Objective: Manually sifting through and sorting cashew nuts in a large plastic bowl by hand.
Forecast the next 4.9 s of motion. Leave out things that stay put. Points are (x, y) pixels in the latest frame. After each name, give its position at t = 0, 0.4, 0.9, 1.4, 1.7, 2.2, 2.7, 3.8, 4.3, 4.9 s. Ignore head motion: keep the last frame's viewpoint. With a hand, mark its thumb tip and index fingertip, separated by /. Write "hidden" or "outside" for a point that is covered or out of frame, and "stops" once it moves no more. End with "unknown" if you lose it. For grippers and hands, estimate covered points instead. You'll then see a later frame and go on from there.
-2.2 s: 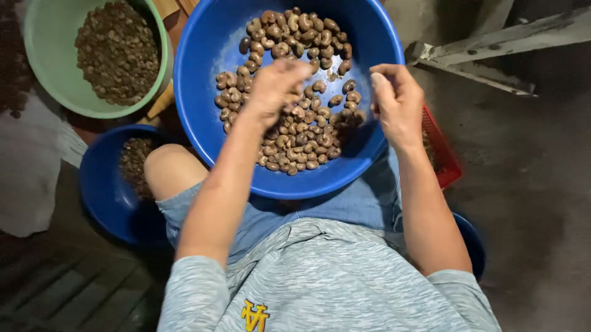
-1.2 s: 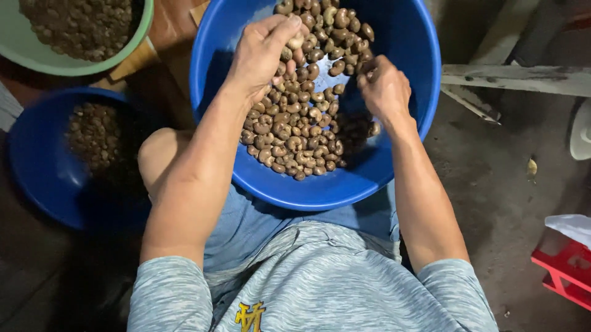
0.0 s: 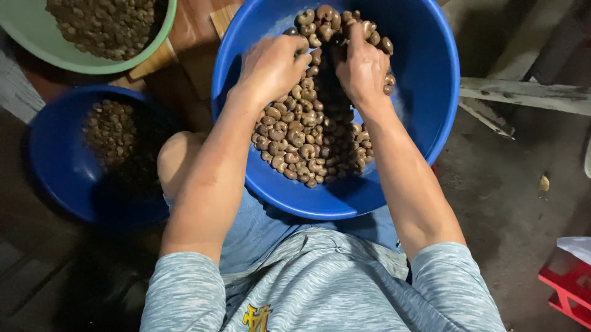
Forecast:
handful of brown cashew nuts: hidden (288, 36) (296, 41) (301, 48) (303, 48) hidden hidden hidden hidden (454, 142)
left hand: (302, 58)/(301, 54) (293, 1)/(306, 10) (302, 21)/(309, 26) (309, 25)/(315, 29) (313, 27)/(319, 30) (340, 68)/(341, 69) (328, 74)/(324, 68) (334, 73)/(334, 69) (335, 75)/(335, 69) (382, 88)/(381, 84)
right hand: (341, 46)/(355, 32) (378, 29)/(361, 33) (296, 75)/(295, 49) (357, 64)/(359, 49) (367, 76)/(374, 69) (360, 95)/(355, 88) (340, 75)/(345, 69) (376, 68)/(388, 62) (423, 77)/(409, 71) (478, 126)/(456, 125)

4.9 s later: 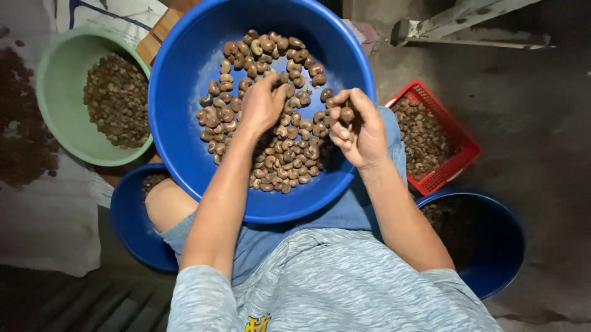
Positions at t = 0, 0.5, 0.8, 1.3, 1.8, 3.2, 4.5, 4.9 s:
handful of brown cashew nuts: (346, 115) (367, 111) (343, 120) hidden hidden hidden hidden hidden
left hand: (283, 87)/(285, 82) (297, 92)/(291, 87) (248, 101)/(251, 93) (180, 112)/(198, 114) (183, 113)/(193, 114) (195, 115)/(206, 114) (202, 117)/(212, 115) (154, 109)/(168, 108)
right hand: (360, 90)/(340, 98) (388, 77)/(359, 90) (355, 86)/(338, 96) (265, 101)/(269, 108) (292, 103)/(292, 97) (269, 75)/(267, 50) (276, 88)/(281, 73) (242, 111)/(237, 102)

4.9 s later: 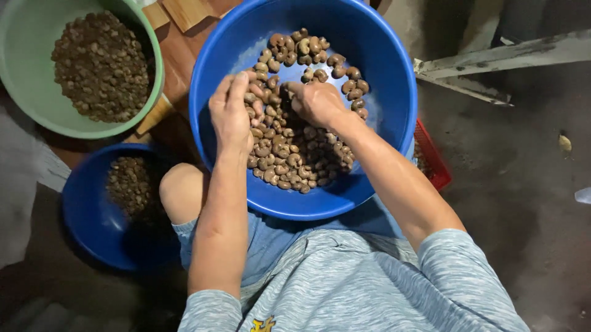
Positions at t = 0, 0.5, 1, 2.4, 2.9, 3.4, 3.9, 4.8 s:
handful of brown cashew nuts: hidden hidden hidden hidden (350, 117) (319, 155) (332, 184) (445, 221)
left hand: (241, 74)/(252, 77) (225, 74)/(239, 74) (225, 70)/(239, 70) (244, 76)/(253, 75) (273, 106)/(258, 114) (307, 108)/(304, 116) (345, 175)/(349, 166) (348, 177)/(352, 179)
right hand: (296, 100)/(290, 90) (291, 71)/(286, 36) (313, 59)/(313, 60) (305, 76)/(297, 74) (356, 84)/(340, 96) (327, 124)/(309, 133) (333, 136)/(315, 143) (459, 207)/(447, 205)

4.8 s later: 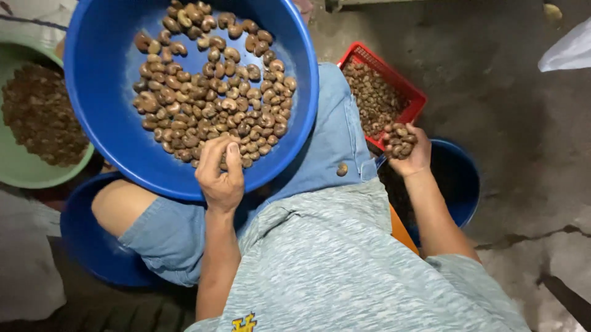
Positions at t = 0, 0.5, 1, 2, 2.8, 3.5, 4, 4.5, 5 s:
handful of brown cashew nuts: (399, 141) (416, 123) hidden hidden hidden hidden hidden hidden hidden
left hand: (229, 143)/(240, 143) (225, 137)/(240, 143) (227, 139)/(240, 140) (178, 114)/(176, 99) (199, 112)/(195, 114) (198, 115)/(203, 113) (174, 104)/(191, 97) (192, 110)/(194, 105) (181, 113)/(171, 87)
right hand: (409, 121)/(396, 124) (423, 106)/(412, 109) (329, 172)/(328, 157) (395, 148)/(406, 137) (267, 66)/(260, 59) (244, 55)/(235, 45) (240, 78)/(226, 58) (234, 76)/(219, 52) (239, 94)/(201, 80)

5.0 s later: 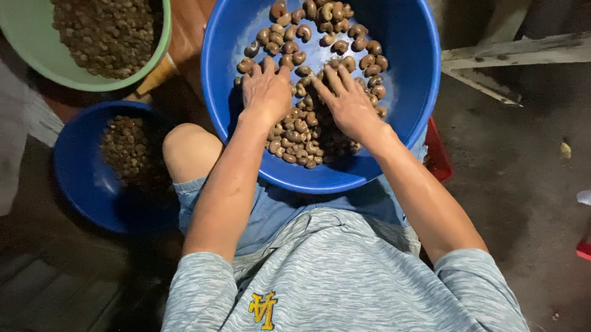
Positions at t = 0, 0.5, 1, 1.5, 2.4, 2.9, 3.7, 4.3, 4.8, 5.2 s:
left hand: (280, 93)/(284, 67) (270, 84)/(275, 85) (262, 67)/(263, 59) (265, 52)/(262, 44) (273, 50)/(262, 48) (272, 47)/(264, 43) (280, 63)/(270, 49) (283, 72)/(278, 67) (288, 73)/(286, 62) (291, 76)/(288, 61)
right hand: (339, 105)/(315, 77) (360, 34)/outside (303, 97)/(280, 71) (289, 78)/(265, 49) (307, 38)/(298, 25) (352, 62)/(348, 49) (334, 39)/(333, 33) (357, 46)/(355, 51) (310, 69)/(319, 62) (324, 48)/(331, 59)

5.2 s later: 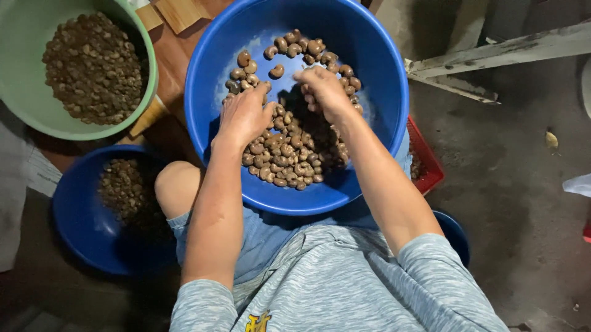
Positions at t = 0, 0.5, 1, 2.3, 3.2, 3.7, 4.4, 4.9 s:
handful of brown cashew nuts: hidden hidden hidden hidden (342, 145) (315, 158) (416, 204) (412, 255)
left hand: (269, 102)/(265, 88) (273, 108)/(268, 94) (294, 73)/(298, 65) (311, 74)/(304, 73) (290, 124)/(286, 119) (316, 154)/(312, 142) (287, 172)/(302, 139) (261, 109)/(284, 84)
right hand: (297, 71)/(306, 80) (322, 54)/(327, 33) (387, 95)/(389, 81) (411, 93)/(405, 84) (340, 115)/(326, 124) (310, 122)/(289, 132) (420, 186)/(414, 189) (406, 240)/(404, 244)

